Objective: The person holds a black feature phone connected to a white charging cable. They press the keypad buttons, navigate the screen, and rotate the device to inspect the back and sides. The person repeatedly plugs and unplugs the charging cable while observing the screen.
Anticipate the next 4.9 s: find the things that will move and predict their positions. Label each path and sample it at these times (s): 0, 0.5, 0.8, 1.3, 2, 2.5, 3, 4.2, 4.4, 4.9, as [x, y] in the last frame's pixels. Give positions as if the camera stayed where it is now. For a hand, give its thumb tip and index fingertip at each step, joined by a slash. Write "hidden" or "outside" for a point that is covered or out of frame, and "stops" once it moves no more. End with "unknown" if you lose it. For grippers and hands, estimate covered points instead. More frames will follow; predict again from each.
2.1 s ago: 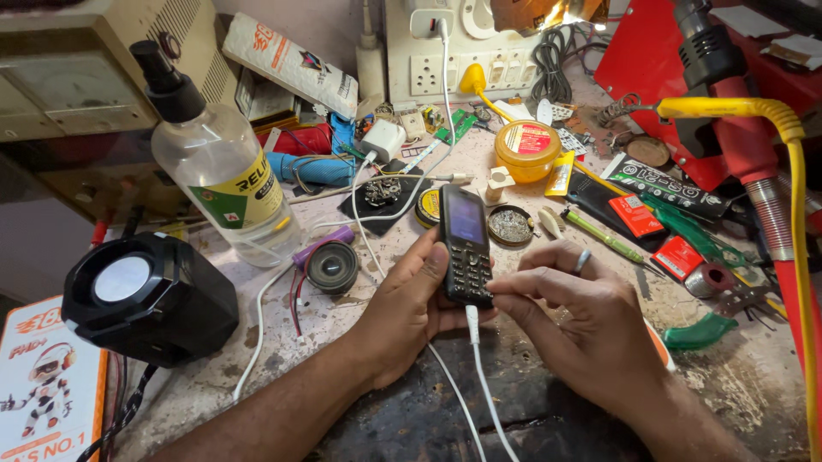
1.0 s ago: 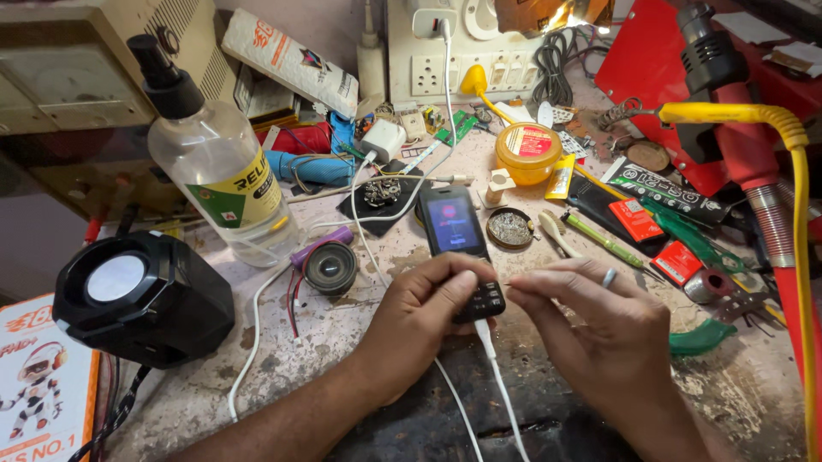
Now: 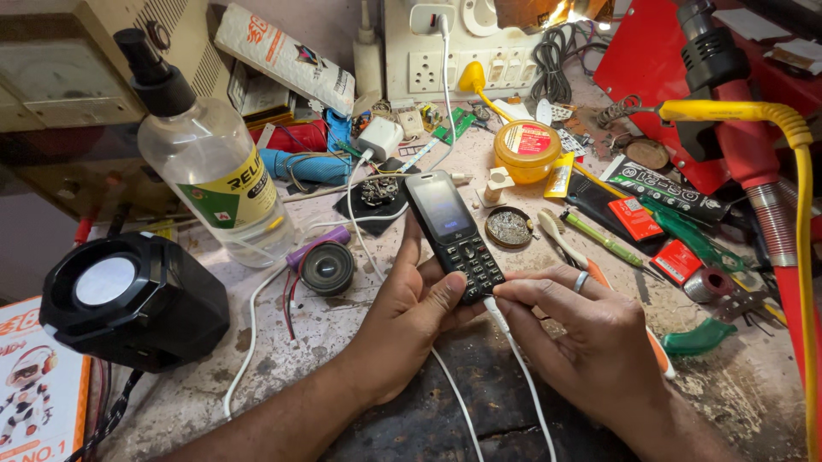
white charging cable: [529, 382] [551, 398] [553, 397] [547, 393] [551, 392] [548, 393] stops
left hand: [460, 275]/[416, 208] [470, 284]/[464, 231] [470, 286]/[464, 233] [479, 293]/[460, 215] [470, 281]/[468, 224] [471, 282]/[470, 226] [473, 286]/[474, 225] [475, 281]/[468, 217] [476, 286]/[458, 212] [480, 286]/[459, 212]
right hand: [512, 308]/[506, 291] [514, 308]/[515, 293] [514, 307]/[515, 292] [512, 309]/[513, 295] [518, 303]/[517, 287] [514, 307]/[511, 290] [513, 310]/[512, 299] [515, 306]/[514, 292] [514, 307]/[513, 294] [524, 302]/[531, 285]

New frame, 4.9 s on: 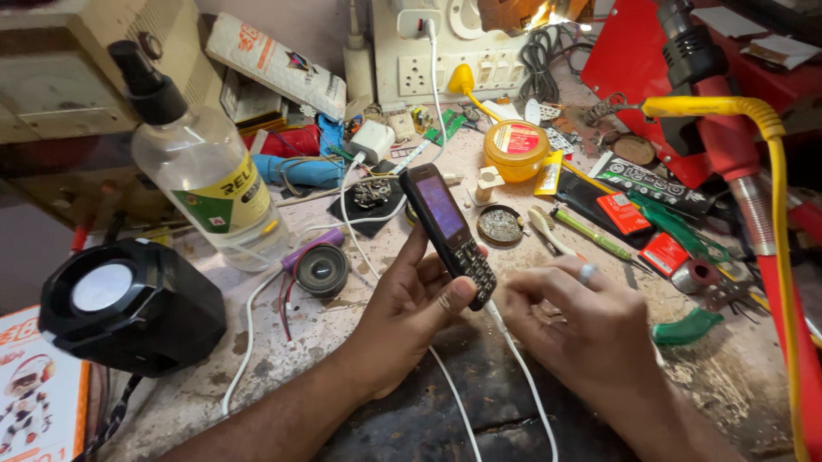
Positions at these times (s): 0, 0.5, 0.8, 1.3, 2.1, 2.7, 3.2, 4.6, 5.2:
white charging cable: [532, 385] [532, 386] [531, 386] [524, 381] [519, 371] [524, 380] [523, 380] [516, 384] [517, 386]
left hand: [469, 284]/[448, 212] [467, 282]/[458, 217] [470, 285]/[453, 211] [466, 285]/[467, 225] [455, 276]/[466, 228] [463, 281]/[474, 243] [463, 280]/[473, 241] [464, 283]/[464, 224] [463, 279]/[469, 230]
right hand: [512, 298]/[519, 282] [506, 304]/[503, 290] [506, 305]/[503, 290] [507, 310]/[506, 295] [511, 311]/[507, 292] [504, 312]/[500, 296] stops

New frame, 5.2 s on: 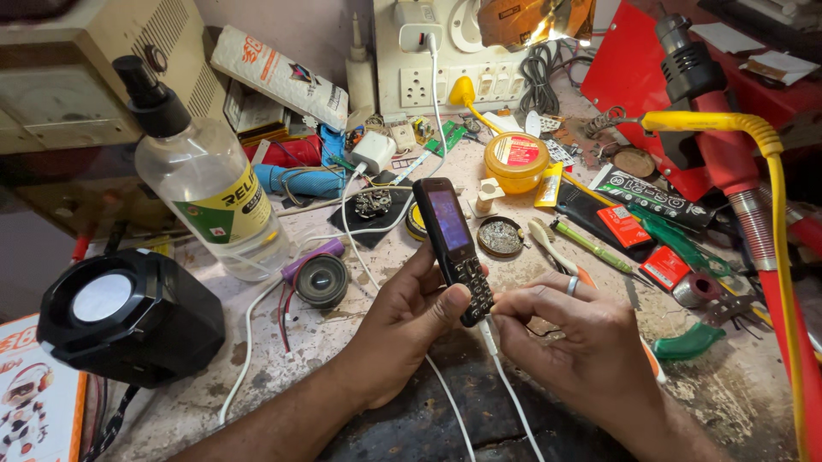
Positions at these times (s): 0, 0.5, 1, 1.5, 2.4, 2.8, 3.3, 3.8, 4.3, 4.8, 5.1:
left hand: [462, 289]/[468, 240] [463, 290]/[468, 241] [462, 290]/[466, 241] [461, 291]/[451, 229] [466, 295]/[446, 228] [466, 295]/[447, 228] [462, 291]/[448, 226] [464, 292]/[450, 228] [461, 289]/[451, 226] [462, 291]/[448, 228] [458, 284]/[458, 232]

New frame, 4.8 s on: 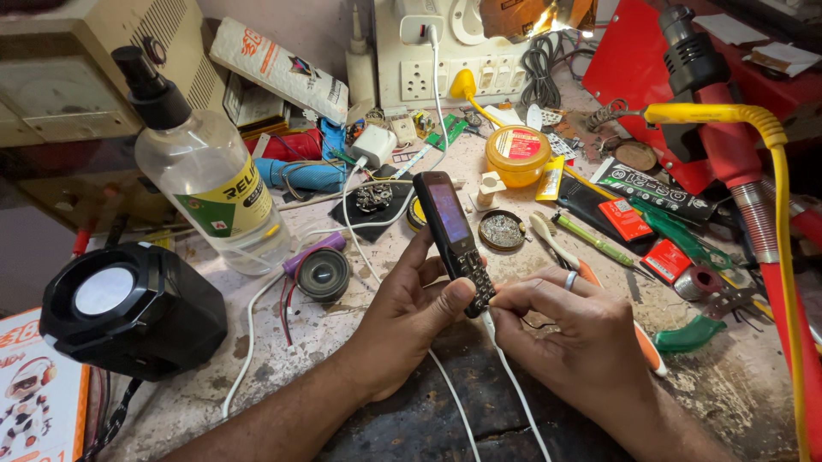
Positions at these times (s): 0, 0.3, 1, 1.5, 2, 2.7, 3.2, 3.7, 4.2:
black feature phone: [453, 243] [453, 243] [440, 241] [441, 242] [441, 239] [457, 244] [464, 257] [453, 275] [454, 279]
white charging cable: [519, 393] [518, 391] [536, 381] [536, 381] [531, 386] [531, 387] [528, 327] [541, 355] [547, 360]
orange and white toothbrush: [590, 275] [590, 275] [582, 268] [549, 345] [547, 328] [592, 266] [609, 286] stops
left hand: [464, 284]/[449, 221] [459, 277]/[459, 225] [445, 264]/[451, 230] [439, 260]/[455, 232] [447, 268]/[461, 234] [469, 292]/[476, 240] [480, 303]/[480, 253] [486, 297]/[487, 288] [487, 303]/[487, 296]
right hand: [502, 314]/[502, 304] [511, 307]/[507, 297] [577, 290]/[589, 260] [568, 367]/[558, 331] [549, 352]/[550, 327] [595, 276]/[598, 255] [522, 336]/[528, 312] [519, 343]/[533, 330] [524, 351]/[538, 339]

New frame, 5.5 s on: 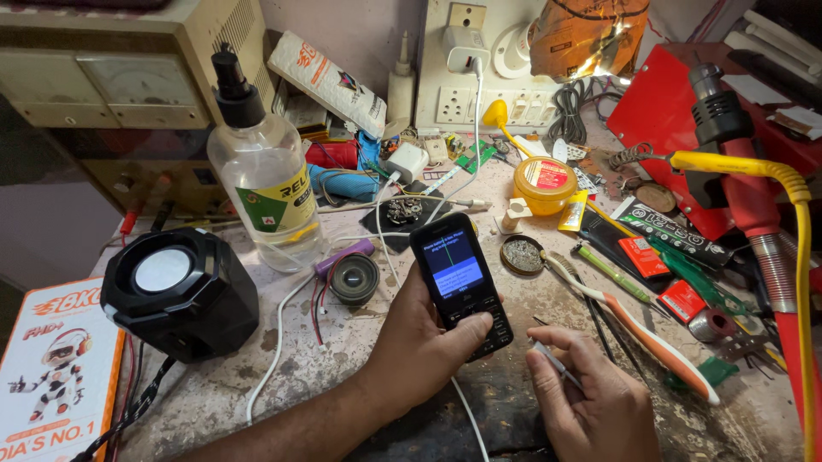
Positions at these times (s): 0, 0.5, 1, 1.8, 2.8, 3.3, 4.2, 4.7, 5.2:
black feature phone: [461, 286] [466, 289] [468, 290] [478, 287] [483, 287] [481, 280] [484, 281] [467, 281] [445, 277]
white charging cable: [560, 368] [560, 369] [562, 370] [547, 349] [535, 359] [560, 379] [523, 365] [509, 414] [470, 425]
black phone back cover: [616, 246] [616, 246] [616, 246] [616, 246] [616, 246] [616, 246] [616, 246] [597, 227] [592, 215]
left hand: [486, 320]/[470, 266] [488, 327]/[478, 276] [472, 324]/[482, 269] [471, 295]/[488, 274] [466, 280]/[427, 234] [479, 294]/[428, 222] [479, 295]/[435, 215] [481, 290]/[456, 241] [466, 285]/[457, 242]
right hand: [532, 354]/[540, 329] [532, 352]/[540, 326] [534, 351]/[542, 327] [535, 352]/[545, 331] [531, 370]/[542, 350] [533, 361]/[543, 344] [518, 374]/[527, 370] [586, 248]/[598, 226] [610, 211]/[622, 233]

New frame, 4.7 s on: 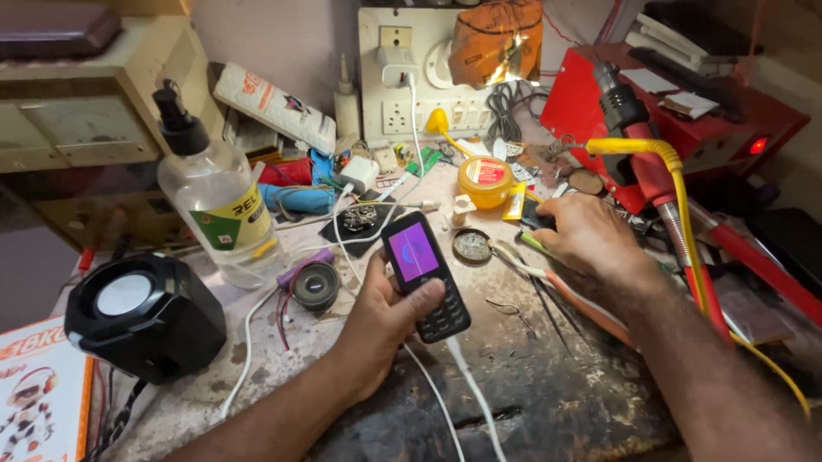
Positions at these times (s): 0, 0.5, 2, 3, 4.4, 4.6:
black feature phone: [425, 276] [405, 275] [438, 285] [472, 333] [451, 295] [457, 293]
white charging cable: [475, 391] [441, 407] [482, 411] [437, 441] [440, 414] [456, 415]
black phone back cover: [539, 214] [535, 205] [447, 274] [475, 323] hidden hidden
left hand: [437, 282]/[413, 241] [423, 279]/[413, 242] [447, 305]/[470, 278] [492, 339]/[494, 346] [467, 304]/[453, 285] [436, 287]/[458, 284]
right hand: [533, 235]/[542, 214] [550, 199]/[563, 218] [454, 350]/[454, 280] [487, 249]/[462, 277] [492, 235]/[456, 244] [491, 244]/[460, 253]

